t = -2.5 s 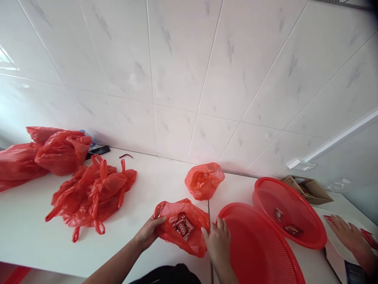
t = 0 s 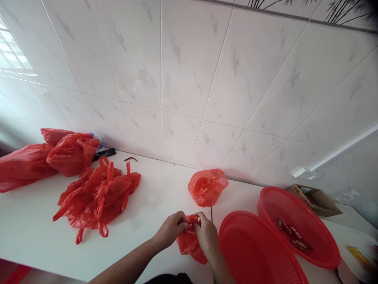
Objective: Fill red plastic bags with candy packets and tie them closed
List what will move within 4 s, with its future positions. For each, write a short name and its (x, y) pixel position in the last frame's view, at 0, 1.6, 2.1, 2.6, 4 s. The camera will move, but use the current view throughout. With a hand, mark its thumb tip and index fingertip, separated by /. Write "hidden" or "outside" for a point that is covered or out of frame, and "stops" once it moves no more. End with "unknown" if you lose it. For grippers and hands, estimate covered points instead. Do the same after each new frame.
red plastic bag with candy: (192, 239) hidden (177, 251) hidden (118, 186)

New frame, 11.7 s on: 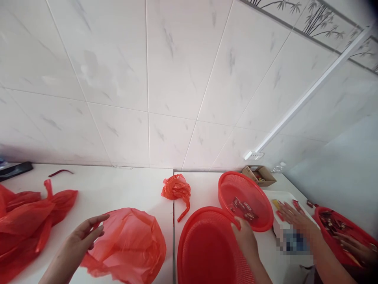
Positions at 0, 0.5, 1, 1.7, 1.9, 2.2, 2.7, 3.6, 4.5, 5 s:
thin red plastic bag: hidden (122, 245) (110, 271) outside outside outside (60, 272) (75, 273) (86, 275) outside
round red plastic basket: hidden hidden (210, 190) (108, 232) (109, 240) (136, 255) (197, 270) (184, 275) stops
handful of candy packets: (243, 210) (243, 210) (214, 188) (132, 238) (134, 244) (152, 251) (188, 271) (181, 257) (124, 251) (104, 258)
red and white candy packet: hidden (235, 202) (203, 185) (93, 242) (97, 241) (126, 238) (177, 244) (177, 239) stops

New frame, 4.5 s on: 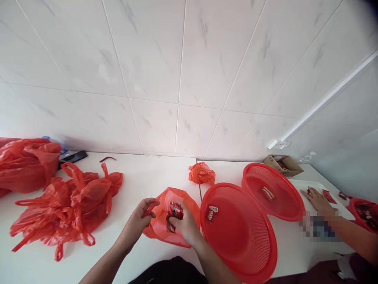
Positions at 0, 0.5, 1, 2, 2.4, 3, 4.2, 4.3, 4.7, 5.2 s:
thin red plastic bag: (171, 217) (171, 221) (170, 221) (163, 220) (164, 217) (154, 219) (162, 245) (159, 248) (161, 244) (162, 240)
handful of candy packets: (175, 215) (163, 217) (163, 217) (161, 218) (163, 214) (156, 219) hidden hidden hidden hidden
red and white candy packet: (212, 211) (211, 210) (211, 209) (153, 217) (154, 220) (157, 224) hidden hidden hidden hidden
left hand: (150, 220)/(156, 202) (151, 220)/(156, 202) (150, 221)/(155, 203) (142, 218)/(149, 199) (151, 210)/(157, 193) (145, 203)/(147, 191) (163, 217)/(173, 219) (164, 219)/(176, 217) (165, 219)/(168, 222) (167, 214)/(164, 216)

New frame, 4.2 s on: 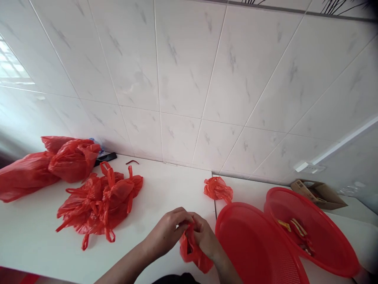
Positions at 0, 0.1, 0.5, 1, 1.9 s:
thin red plastic bag: (195, 248) (191, 251) (187, 250) (186, 248) (190, 245)
left hand: (184, 225)/(193, 229) (185, 228)/(196, 228) (182, 229)/(185, 232) (184, 224)/(182, 226) (159, 251)/(160, 254)
right hand: (185, 230)/(183, 223) (185, 232)/(186, 233) (192, 226)/(193, 231) (190, 235)/(186, 222) (212, 220)/(208, 217)

